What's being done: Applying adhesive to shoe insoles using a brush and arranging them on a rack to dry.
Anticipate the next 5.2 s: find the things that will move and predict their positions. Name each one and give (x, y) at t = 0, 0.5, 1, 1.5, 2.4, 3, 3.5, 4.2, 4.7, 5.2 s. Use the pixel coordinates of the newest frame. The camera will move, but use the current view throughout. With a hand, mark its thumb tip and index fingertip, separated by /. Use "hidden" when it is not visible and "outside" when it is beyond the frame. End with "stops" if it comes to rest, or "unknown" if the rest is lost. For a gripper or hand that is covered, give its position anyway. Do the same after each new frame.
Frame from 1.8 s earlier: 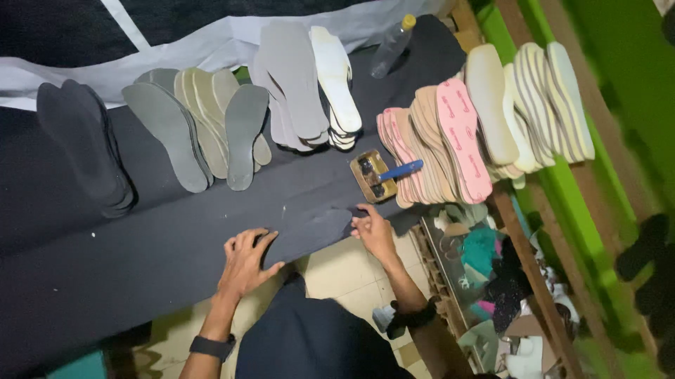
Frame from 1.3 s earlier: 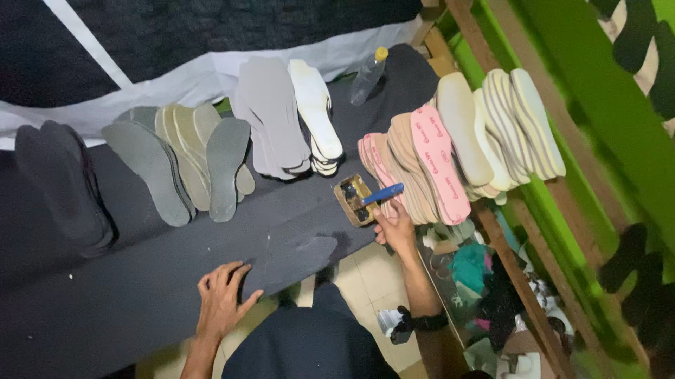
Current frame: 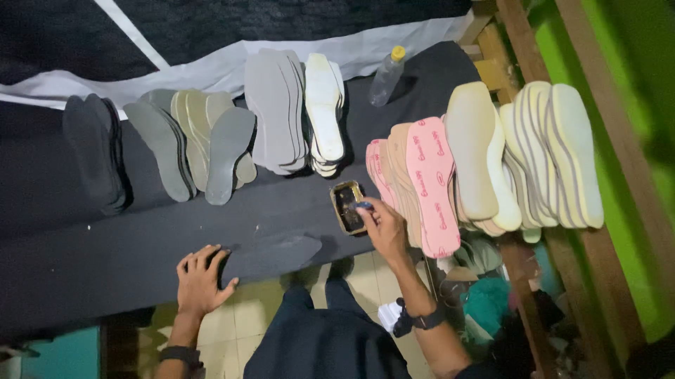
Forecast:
dark grey insole: (269, 256) (266, 276) (249, 287) (247, 287) (248, 284) (251, 289) (251, 288) (251, 286) stops
blue-handled glue brush: (362, 206) (358, 239) (281, 277) (278, 272) (303, 259) (312, 257) (310, 250) (317, 245) stops
left hand: (236, 278)/(223, 251) (234, 303)/(221, 271) (231, 306)/(217, 278) (231, 307)/(214, 279) (230, 306)/(215, 279) (230, 309)/(215, 282) (231, 309)/(216, 282) (228, 309)/(214, 283) (229, 307)/(215, 279) (231, 306)/(216, 277)
right hand: (361, 210)/(365, 200) (346, 242)/(362, 236) (273, 272)/(280, 269) (265, 273)/(276, 270) (294, 263)/(304, 256) (301, 258)/(316, 255) (299, 253)/(314, 248) (308, 248)/(320, 246) stops

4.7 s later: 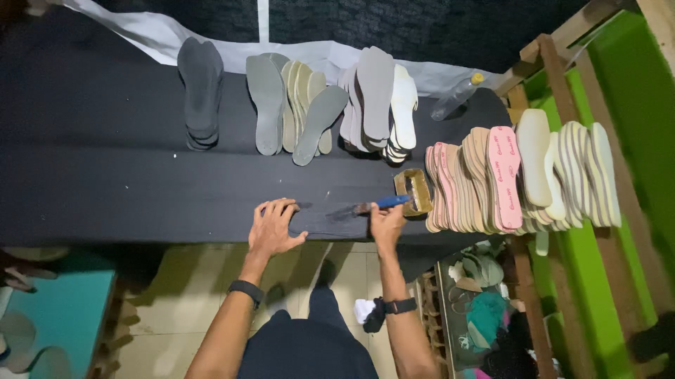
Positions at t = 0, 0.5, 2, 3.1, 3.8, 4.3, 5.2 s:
blue-handled glue brush: (383, 203) (381, 202) (409, 210) (371, 216) (391, 217) (368, 218) (400, 217)
right hand: (374, 204)/(386, 203) (371, 202)/(382, 203) (398, 209)/(409, 213) (361, 216)/(371, 216) (379, 217)/(390, 219) (357, 219)/(367, 217) (391, 218)/(401, 223)

